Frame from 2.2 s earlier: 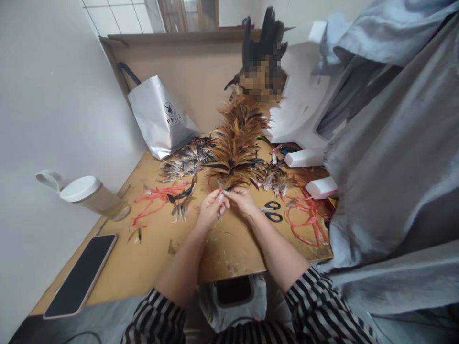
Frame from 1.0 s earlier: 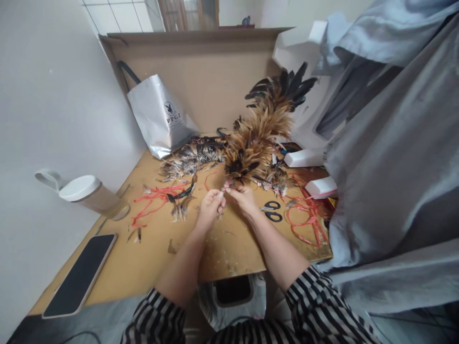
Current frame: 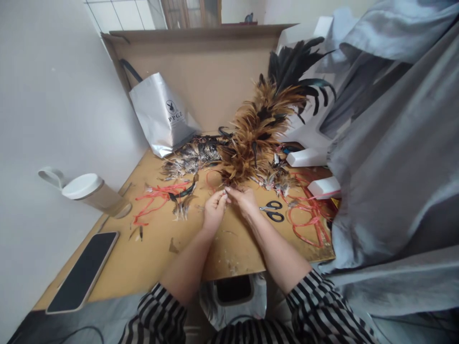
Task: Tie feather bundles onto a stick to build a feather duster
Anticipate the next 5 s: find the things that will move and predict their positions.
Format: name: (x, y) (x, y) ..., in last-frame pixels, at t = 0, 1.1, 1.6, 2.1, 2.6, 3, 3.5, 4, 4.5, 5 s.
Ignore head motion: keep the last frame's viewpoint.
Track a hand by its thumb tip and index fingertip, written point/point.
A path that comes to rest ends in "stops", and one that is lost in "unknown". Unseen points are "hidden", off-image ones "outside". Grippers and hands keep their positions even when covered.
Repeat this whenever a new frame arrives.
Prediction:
brown and black feather duster: (263, 118) (239, 116) (239, 109) (231, 109) (260, 104) (252, 110) (257, 102) (226, 101) (254, 101) (233, 102)
right hand: (227, 188)/(228, 192) (227, 191)/(228, 196) (227, 192)/(232, 198) (227, 193)/(228, 195) (225, 192)/(232, 200) (228, 193)/(226, 194) (226, 191)/(226, 195) (227, 194)/(227, 201) (226, 194)/(230, 202) (226, 194)/(225, 198)

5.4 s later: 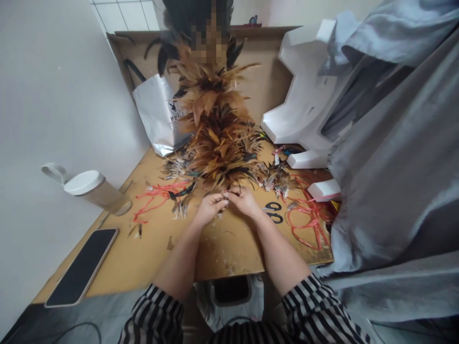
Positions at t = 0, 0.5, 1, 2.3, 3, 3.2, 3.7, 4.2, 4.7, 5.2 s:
brown and black feather duster: (212, 105) (225, 106) (241, 100) (213, 108) (223, 95) (229, 93) (214, 96) (221, 99) (214, 88) (222, 103)
red binding string: hidden hidden hidden hidden hidden hidden (223, 219) (225, 224) (227, 230) (226, 233)

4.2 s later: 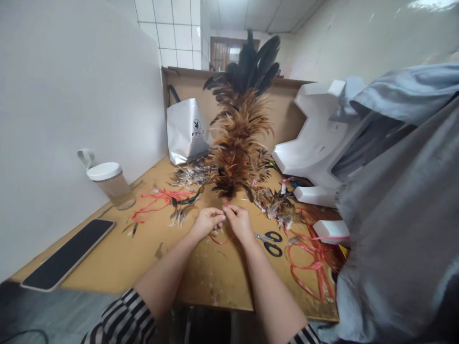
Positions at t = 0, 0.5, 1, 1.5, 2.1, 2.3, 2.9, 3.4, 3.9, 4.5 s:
brown and black feather duster: (239, 124) (235, 115) (239, 128) (224, 121) (227, 122) (239, 130) (255, 123) (242, 122) (233, 114) (234, 123)
red binding string: (219, 242) (220, 248) (218, 252) (218, 256) (216, 263) (219, 264) (215, 266) (216, 269) (212, 266) (212, 264)

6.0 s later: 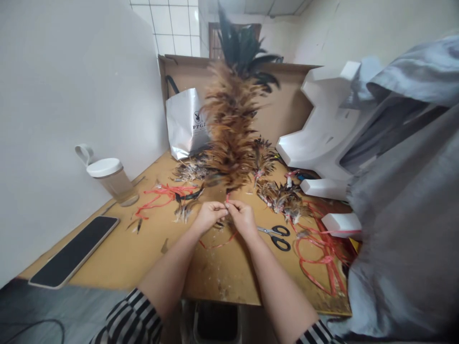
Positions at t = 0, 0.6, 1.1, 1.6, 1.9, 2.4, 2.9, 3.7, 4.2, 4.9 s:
brown and black feather duster: (232, 110) (222, 103) (233, 106) (238, 111) (223, 108) (239, 108) (236, 111) (240, 107) (246, 107) (242, 105)
red binding string: (217, 246) (216, 242) (218, 241) (219, 240) (221, 240) (222, 239) stops

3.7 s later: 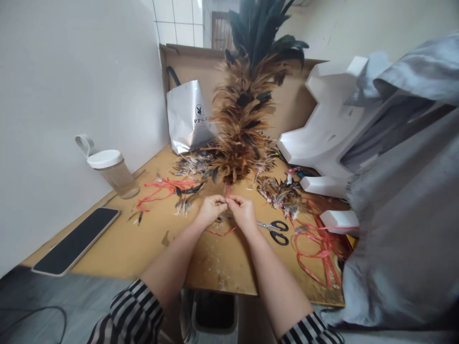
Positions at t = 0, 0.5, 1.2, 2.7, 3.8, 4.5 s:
brown and black feather duster: (244, 100) (250, 101) (245, 98) (209, 99) (235, 99) (254, 102)
red binding string: (222, 234) (222, 232) (224, 231) (225, 223) (226, 228) (230, 193)

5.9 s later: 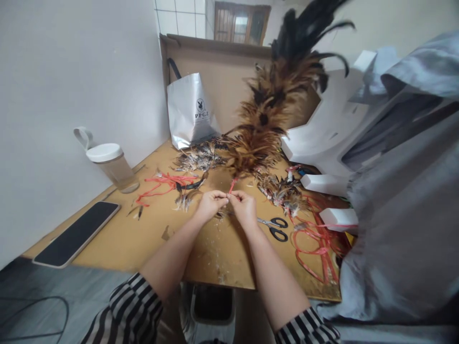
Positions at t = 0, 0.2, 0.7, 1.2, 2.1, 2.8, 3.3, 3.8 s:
brown and black feather duster: (271, 100) (265, 98) (253, 101) (218, 92) (209, 109) (221, 99) (219, 103) (244, 104)

